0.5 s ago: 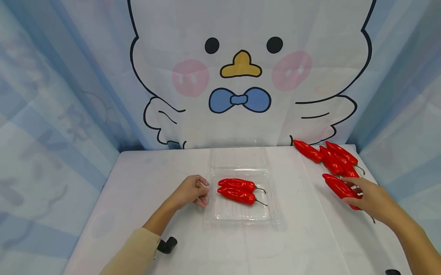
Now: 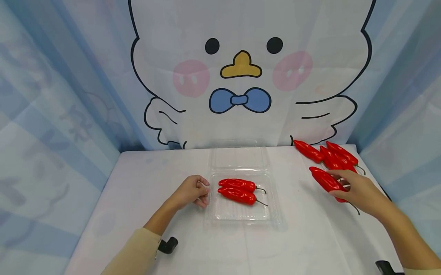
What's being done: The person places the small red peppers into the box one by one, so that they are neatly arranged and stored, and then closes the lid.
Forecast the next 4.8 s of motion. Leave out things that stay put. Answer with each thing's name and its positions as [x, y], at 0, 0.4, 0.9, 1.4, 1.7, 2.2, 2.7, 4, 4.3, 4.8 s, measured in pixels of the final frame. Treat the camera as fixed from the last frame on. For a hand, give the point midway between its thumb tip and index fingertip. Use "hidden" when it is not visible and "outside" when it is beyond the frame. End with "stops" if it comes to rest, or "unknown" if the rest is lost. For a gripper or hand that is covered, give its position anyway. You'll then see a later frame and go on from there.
red pepper: [329, 183] [312, 179] [294, 179] [275, 180] [264, 181] [247, 189] [239, 200] [236, 204] stops
right hand: [328, 185] [313, 181] [296, 181] [276, 181] [265, 183] [248, 191] [240, 201] [238, 205] stops

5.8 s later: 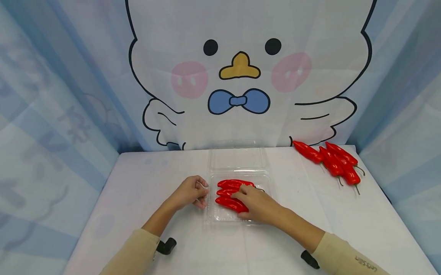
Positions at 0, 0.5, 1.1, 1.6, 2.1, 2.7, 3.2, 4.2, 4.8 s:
right hand: [236, 207] [237, 205] [249, 196] [270, 182] [287, 170] [299, 159] [302, 153] [304, 149] [307, 151]

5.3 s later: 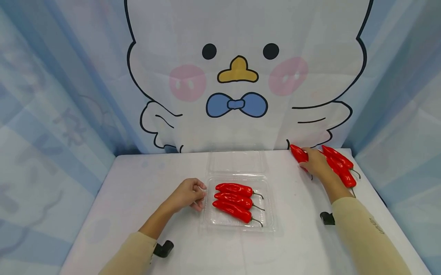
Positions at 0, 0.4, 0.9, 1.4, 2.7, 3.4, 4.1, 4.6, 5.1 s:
red pepper: [300, 156] [301, 156] [301, 157] [304, 157] [289, 168] [267, 178] [245, 190] [235, 204] [232, 212]
right hand: [301, 157] [301, 157] [302, 158] [304, 159] [291, 172] [269, 181] [247, 193] [237, 205] [234, 214]

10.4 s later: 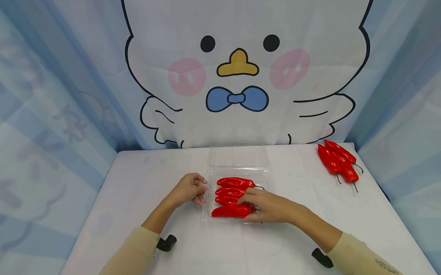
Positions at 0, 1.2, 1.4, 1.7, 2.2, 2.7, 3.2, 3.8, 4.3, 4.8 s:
right hand: [242, 213] [244, 212] [244, 212] [244, 211] [252, 200] [277, 182] [308, 169] [330, 160] stops

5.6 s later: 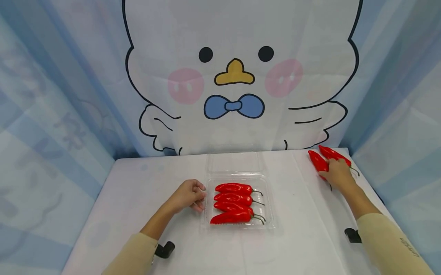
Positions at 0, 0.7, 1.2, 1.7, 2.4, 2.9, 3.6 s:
red pepper: [319, 163] [316, 164] [316, 164] [316, 165] [309, 165] [301, 161] [277, 167]
right hand: [324, 170] [320, 169] [320, 170] [320, 170] [315, 169] [305, 166] [283, 169]

